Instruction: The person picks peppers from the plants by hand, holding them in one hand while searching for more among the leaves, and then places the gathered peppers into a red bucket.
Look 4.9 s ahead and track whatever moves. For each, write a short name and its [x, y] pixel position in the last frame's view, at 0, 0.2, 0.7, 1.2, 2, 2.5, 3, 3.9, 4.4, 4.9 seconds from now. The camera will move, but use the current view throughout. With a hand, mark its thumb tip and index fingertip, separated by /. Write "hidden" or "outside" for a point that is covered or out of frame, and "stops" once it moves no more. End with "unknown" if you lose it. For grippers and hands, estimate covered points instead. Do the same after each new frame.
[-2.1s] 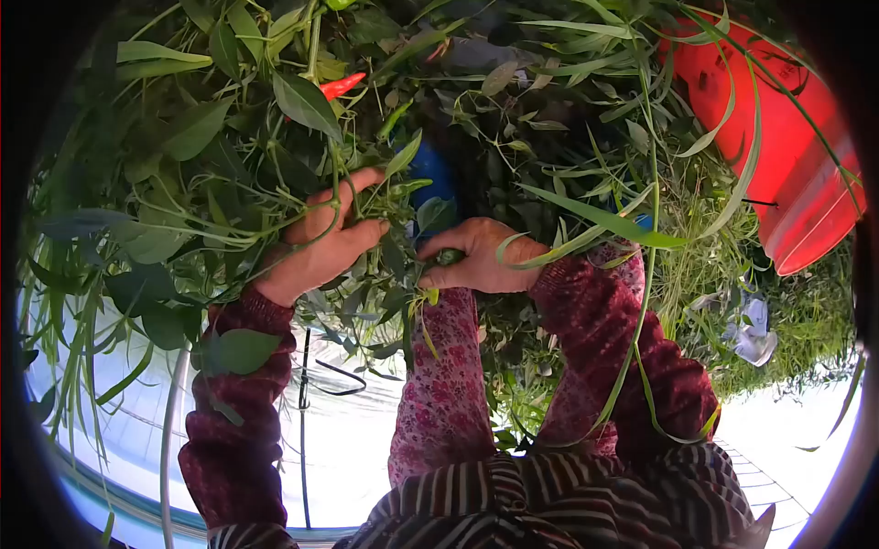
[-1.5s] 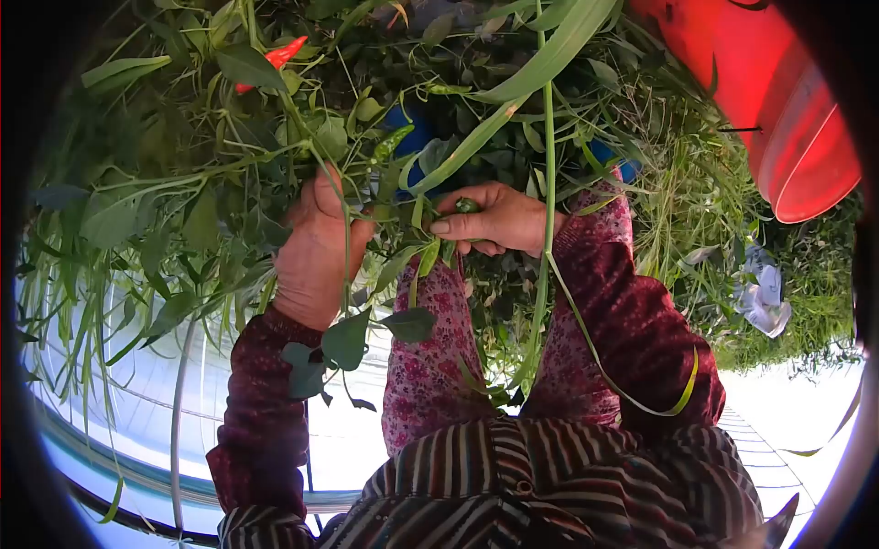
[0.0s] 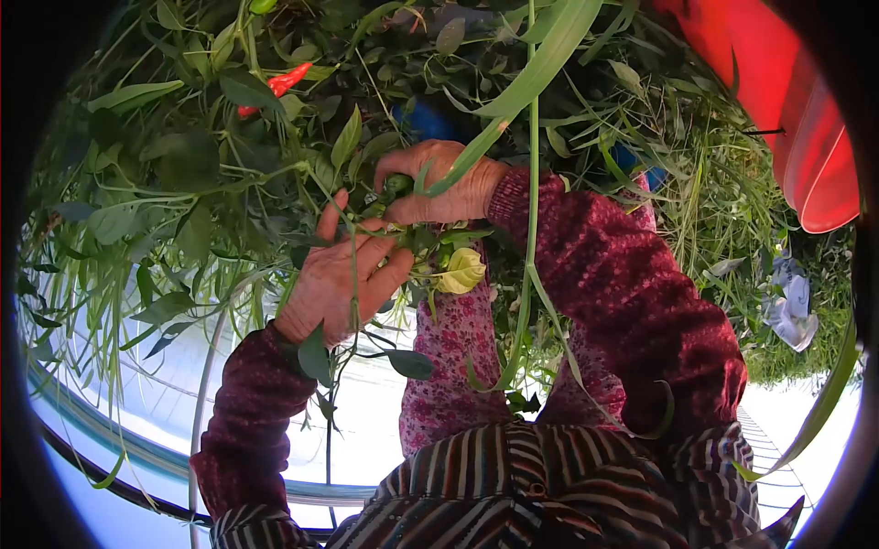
small handful of green peppers: [398, 185] [392, 198] [406, 205] [501, 288] hidden hidden hidden hidden hidden hidden
bunch of green peppers: hidden hidden hidden hidden hidden [413, 147] [421, 155] [440, 176] [454, 136] [435, 158]
left hand: [389, 272]/[401, 256] [386, 274]/[402, 263] [386, 277]/[401, 259] [379, 255]/[379, 237] [399, 121]/[401, 101] [386, 150]/[380, 147] [381, 169]/[372, 166] [426, 74]/[408, 58] [371, 141]/[372, 133] [373, 168]/[375, 162]
right hand: [393, 218]/[391, 183] [391, 229]/[365, 194] [411, 238]/[393, 207] [512, 317]/[472, 289] unknown

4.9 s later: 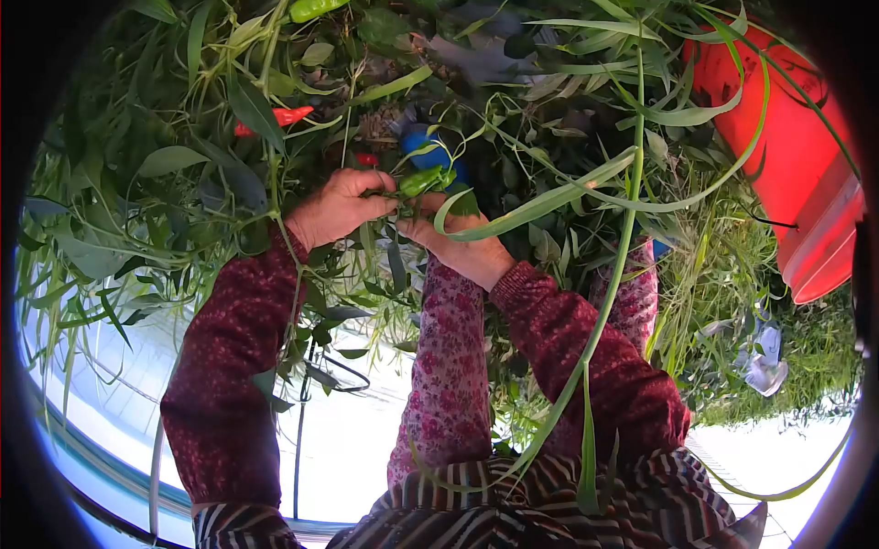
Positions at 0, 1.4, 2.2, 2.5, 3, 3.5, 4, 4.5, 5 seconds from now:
bunch of green peppers: [460, 206] [426, 225] [436, 223] [428, 232] [474, 159] [502, 134] [500, 126] [484, 130] [487, 129]
left hand: [395, 206]/[395, 199] [400, 223]/[414, 190] [376, 230]/[382, 218] [385, 248]/[395, 232] [426, 212]/[432, 170] [380, 129]/[361, 81] [329, 48]/[307, 33] [340, 45]/[326, 36] [350, 76]/[350, 81]
right hand: [410, 228]/[408, 217] [416, 233]/[414, 212] [437, 209]/[422, 210] [413, 223]/[404, 210] [482, 149]/[453, 126] [525, 97]/[472, 79] [517, 92]/[485, 74] [501, 92]/[469, 84] [504, 93]/[472, 82]

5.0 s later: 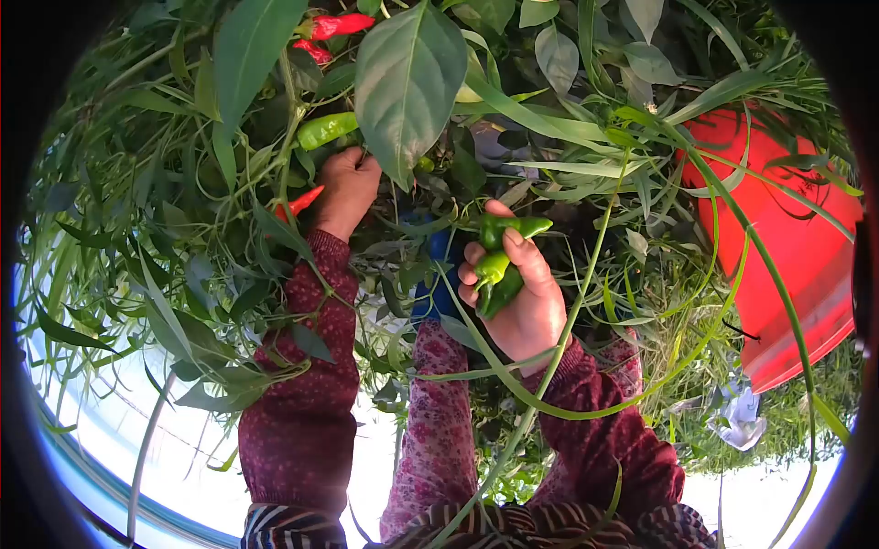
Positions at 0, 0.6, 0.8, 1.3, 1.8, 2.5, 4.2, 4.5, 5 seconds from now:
bunch of green peppers: [499, 259] [500, 261] [505, 259] [528, 259] [582, 236] [613, 225] [593, 234] stops
left hand: [374, 160]/[372, 163] [378, 159]/[368, 139] [405, 169]/[394, 130] [520, 221]/[521, 171] [560, 241]/[539, 151] [339, 165]/[342, 165] [414, 135]/[403, 124] [400, 104]/[393, 93] [393, 131]/[401, 115]
right hand: [518, 233]/[490, 208] [519, 232]/[491, 208] [523, 233]/[493, 207] [549, 231]/[514, 208] [621, 217]/[570, 193] [672, 214]/[639, 178] [641, 214]/[601, 188] stops

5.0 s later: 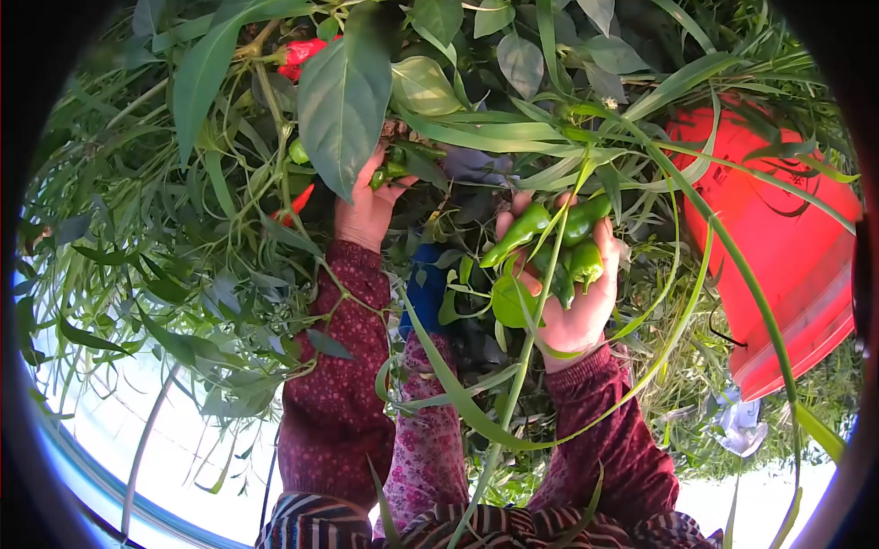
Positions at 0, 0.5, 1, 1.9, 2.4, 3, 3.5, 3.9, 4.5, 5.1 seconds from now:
bunch of green peppers: [556, 244] [553, 250] [555, 250] [674, 386] [712, 425] [710, 440] [702, 430] [703, 430] [733, 420] [737, 432]
leafy sprig with green peppers: [393, 169] [407, 222] [427, 255] [607, 437] [626, 469] [659, 448] [693, 422] [831, 411] [825, 344] hidden
left hand: [375, 150]/[383, 134] [392, 213]/[406, 200] [419, 239]/[423, 220] [615, 407]/[616, 379] [642, 449]/[649, 442] [608, 405]/[626, 399] [721, 396]/[713, 380] unknown
right hand: [612, 221]/[568, 196] [603, 221]/[559, 201] [606, 221]/[564, 203] [712, 382]/[689, 343] [743, 417]/[730, 386] [734, 423]/[728, 414] [728, 417]/[719, 398] [726, 420]/[716, 399] [752, 412]/[749, 389] [759, 422]/[754, 396]

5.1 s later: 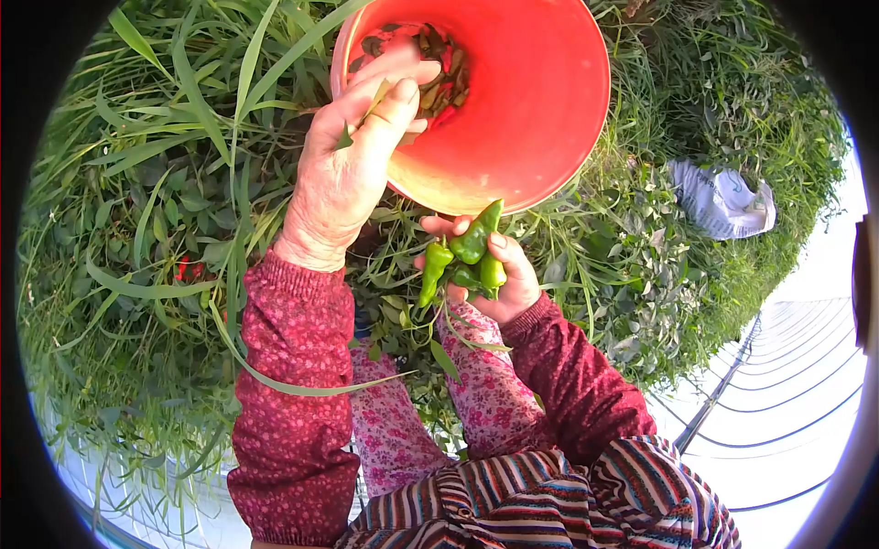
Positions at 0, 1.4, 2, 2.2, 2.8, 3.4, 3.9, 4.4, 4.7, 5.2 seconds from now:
bunch of green peppers: [464, 259] [506, 240] [432, 272] [419, 291] [459, 109] hidden hidden hidden hidden hidden
left hand: [410, 93]/[431, 72] [326, 305]/[316, 283] [400, 317]/[390, 316] [382, 329]/[374, 327] [348, 231]/[351, 221] [364, 196]/[365, 192] [339, 299]/[305, 266] [194, 377]/[178, 372] [244, 364]/[235, 359] [246, 356]/[242, 338]
right hand: [498, 229]/[457, 220] [559, 224]/[510, 213] [472, 259]/[420, 252] [454, 296]/[411, 289] [498, 120]/[502, 94] [473, 172]/[463, 150] [330, 280]/[329, 267] [430, 173]/[404, 159] [281, 312]/[274, 304] [245, 298]/[236, 298]

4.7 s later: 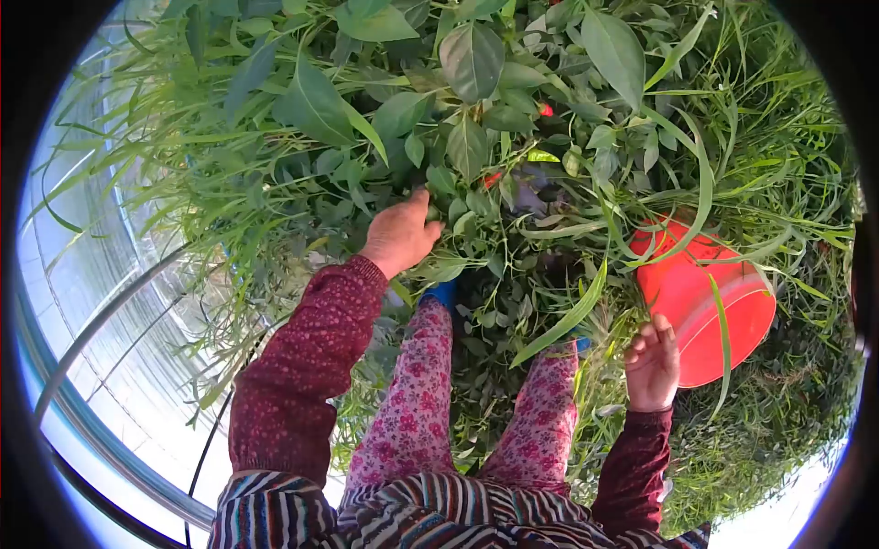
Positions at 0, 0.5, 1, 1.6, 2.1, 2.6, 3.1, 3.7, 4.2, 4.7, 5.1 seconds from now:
left hand: [441, 225]/[423, 201] [575, 281]/[575, 263] [484, 296]/[493, 274] [536, 271]/[498, 189] [625, 313]/[633, 254] [545, 254]/[554, 240] [576, 249]/[565, 232] [535, 265]/[526, 255] [480, 235]/[469, 222] [344, 184]/[343, 170] [355, 212]/[358, 194]
right hand: [674, 335]/[661, 317] [490, 187]/[480, 172] [539, 237]/[529, 217] [532, 214]/[524, 207] [570, 245]/[549, 220] [534, 231]/[523, 209] [555, 221]/[526, 203] [542, 246]/[532, 237] [550, 246]/[544, 237] [504, 228]/[490, 207] [406, 219]/[391, 205]

